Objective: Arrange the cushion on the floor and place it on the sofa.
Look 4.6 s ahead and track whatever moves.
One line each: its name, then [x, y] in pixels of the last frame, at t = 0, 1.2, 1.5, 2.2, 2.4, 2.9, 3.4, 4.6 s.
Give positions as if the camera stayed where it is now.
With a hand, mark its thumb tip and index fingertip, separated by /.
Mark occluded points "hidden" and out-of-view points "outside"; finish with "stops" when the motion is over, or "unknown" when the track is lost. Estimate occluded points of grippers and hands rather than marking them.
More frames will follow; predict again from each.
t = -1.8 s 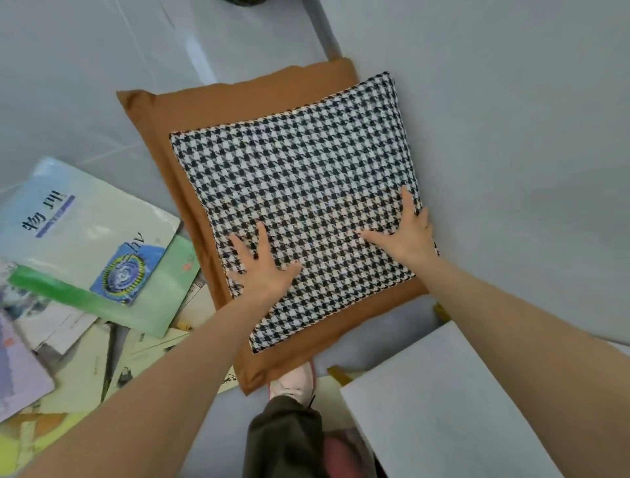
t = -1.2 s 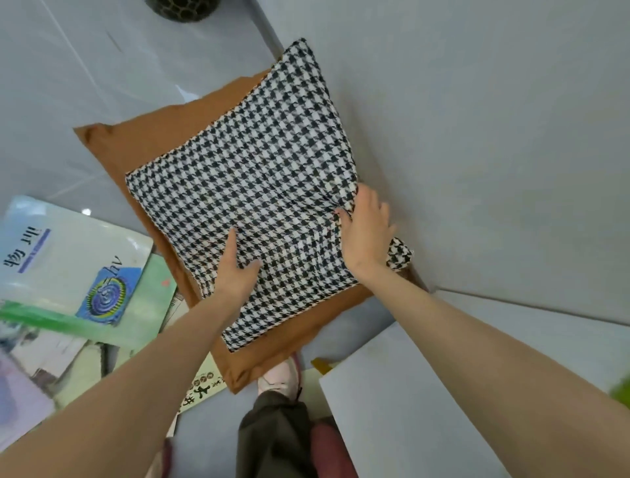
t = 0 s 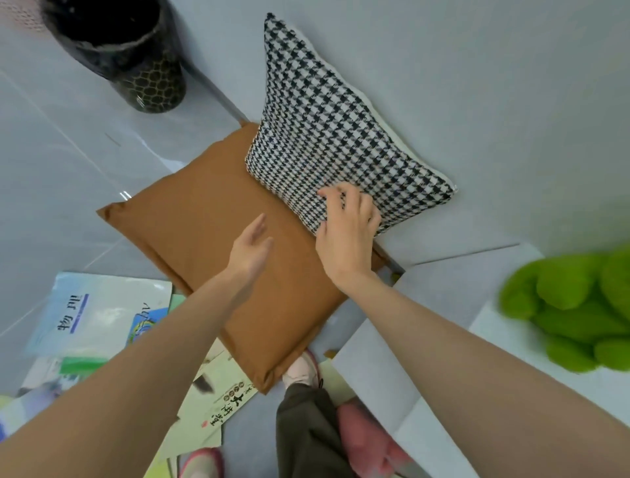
large brown cushion: [241, 241] [250, 256] [250, 258] [257, 260] stops
left hand: [269, 235]/[261, 210] [253, 342]/[242, 309] [254, 350]/[249, 314] [252, 371]/[246, 335] [219, 388]/[214, 353] outside unknown
right hand: [328, 223]/[323, 193] [272, 340]/[296, 303] [282, 347]/[302, 310] [298, 380]/[310, 349] [287, 403]/[291, 373] outside outside outside

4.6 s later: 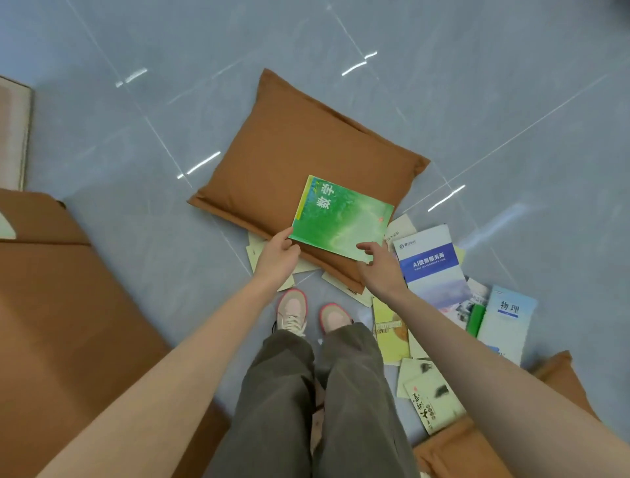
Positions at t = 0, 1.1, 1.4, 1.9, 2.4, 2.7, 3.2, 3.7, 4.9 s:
large brown cushion: [305, 168] [305, 168] [305, 168] [305, 168] [305, 168] [311, 189] [296, 171] [278, 198] outside
green math textbook: [342, 219] [358, 222] [412, 266] [432, 295] [431, 293] [431, 293] [431, 293] [431, 293] hidden
left hand: [295, 245]/[293, 226] [310, 235]/[314, 217] [364, 259]/[374, 244] [375, 249]/[376, 244] [295, 224]/[303, 229] [280, 219]/[272, 229] [276, 225]/[273, 199] [235, 201]/[267, 152] unknown
right hand: [362, 263]/[357, 246] [362, 257]/[348, 231] [409, 295]/[404, 263] [398, 291]/[402, 268] [326, 253]/[334, 221] [331, 250]/[330, 221] [344, 223]/[332, 202] [343, 222]/[325, 207] unknown

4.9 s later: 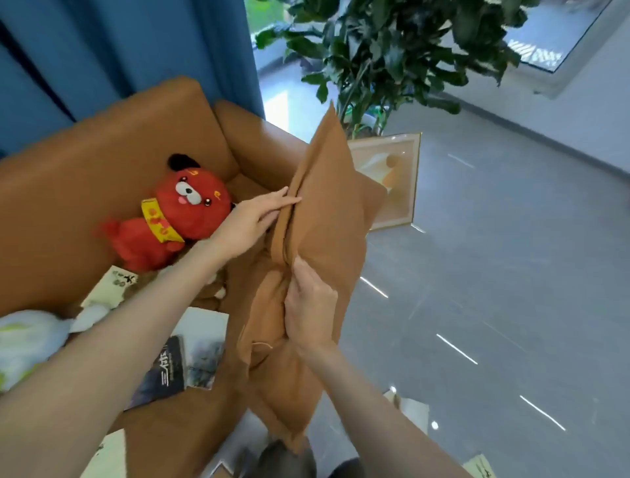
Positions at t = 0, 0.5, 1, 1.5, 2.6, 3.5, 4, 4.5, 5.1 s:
large brown cushion: [315, 271] [236, 239] [201, 227] [197, 238] [156, 161] [49, 123] [86, 164] [72, 162] [23, 132]
left hand: [276, 214]/[299, 204] [191, 165]/[212, 172] unknown
right hand: [300, 270]/[290, 254] [222, 231]/[210, 208] [186, 257]/[180, 243] [206, 206]/[161, 189] [147, 129]/[133, 146] [99, 111]/[32, 80] [121, 142]/[117, 145] [67, 116]/[43, 132] [98, 103]/[39, 78]

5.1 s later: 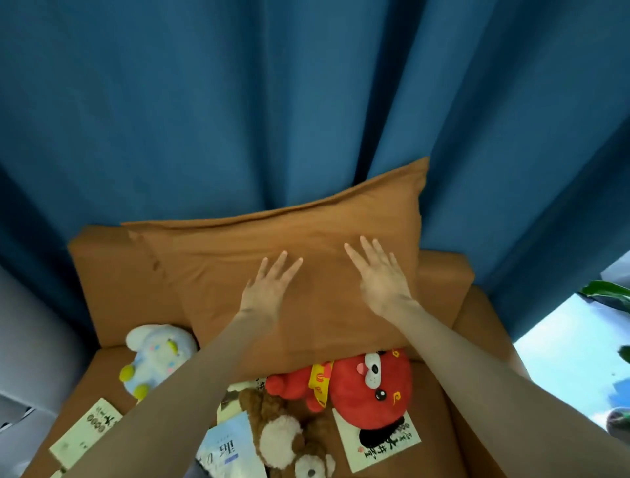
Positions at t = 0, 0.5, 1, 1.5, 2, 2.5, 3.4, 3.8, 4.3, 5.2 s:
large brown cushion: [300, 276] [286, 258] [286, 261] [278, 263] [282, 270] [323, 291] [385, 318] [381, 316] [361, 302] [361, 302]
red plush dog with yellow collar: [349, 386] [352, 387] [354, 382] [371, 407] [399, 463] [395, 442] stops
left hand: [262, 302]/[299, 254] [315, 342]/[339, 308] [322, 376]/[347, 350] [325, 376]/[351, 345] [310, 390]/[325, 353] [212, 338]/[216, 297] [283, 314]/[292, 282] [266, 326]/[272, 295] [199, 403]/[202, 379] [223, 448]/[221, 416]
right hand: [374, 280]/[351, 238] [375, 377]/[366, 353] [367, 397]/[363, 363] [394, 408]/[391, 392] [408, 433]/[402, 411] [265, 282]/[247, 251] [370, 296]/[354, 271] [337, 300]/[334, 263] [267, 381]/[259, 363] [259, 449]/[253, 400]

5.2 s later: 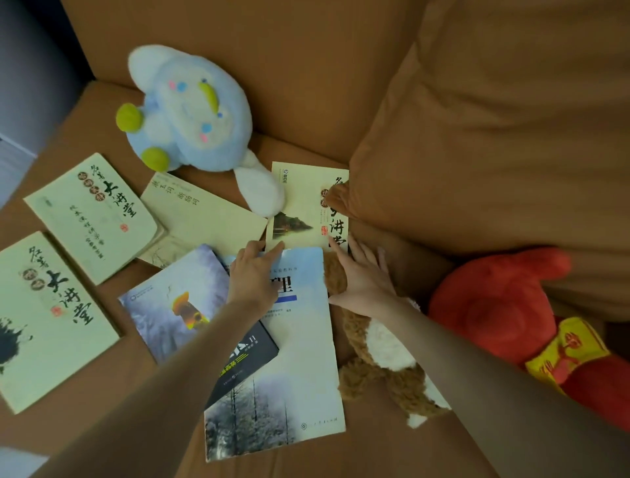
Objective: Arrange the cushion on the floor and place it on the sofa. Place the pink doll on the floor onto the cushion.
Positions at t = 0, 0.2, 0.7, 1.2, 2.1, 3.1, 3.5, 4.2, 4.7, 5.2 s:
pale green book with calligraphy and mountain picture: [307, 209] [303, 227] [304, 249] [304, 249] [304, 249] hidden hidden hidden hidden hidden
left hand: [276, 277]/[278, 237] [268, 297]/[267, 255] [260, 306]/[264, 262] [279, 330]/[259, 257] unknown
right hand: [328, 295]/[331, 231] [326, 321]/[323, 257] [337, 331]/[327, 278] [432, 347]/[400, 288] unknown

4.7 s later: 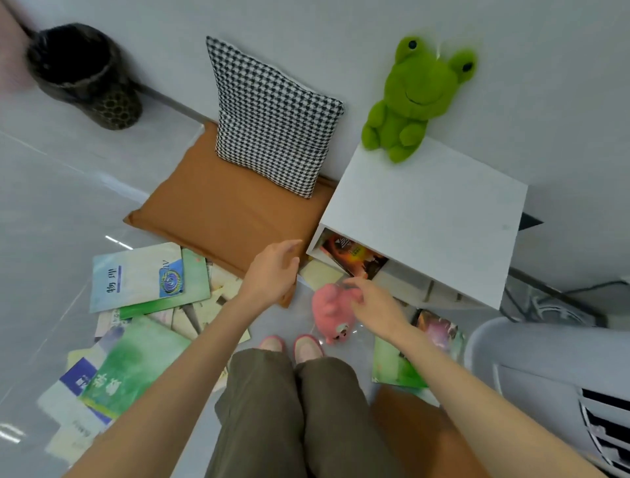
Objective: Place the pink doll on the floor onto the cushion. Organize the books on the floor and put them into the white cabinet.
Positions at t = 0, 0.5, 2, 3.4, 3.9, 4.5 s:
pink plush doll: [335, 311] [335, 311] [264, 197] [271, 199] stops
left hand: [295, 256]/[301, 238] [310, 267]/[317, 263] [245, 238]/[246, 223] [113, 302]/[129, 272] [168, 396]/[187, 362] outside/[290, 458]
right hand: [352, 295]/[344, 280] [330, 291]/[325, 277] [276, 232]/[276, 215] [235, 299]/[235, 279] [270, 419]/[279, 389] outside/[331, 473]

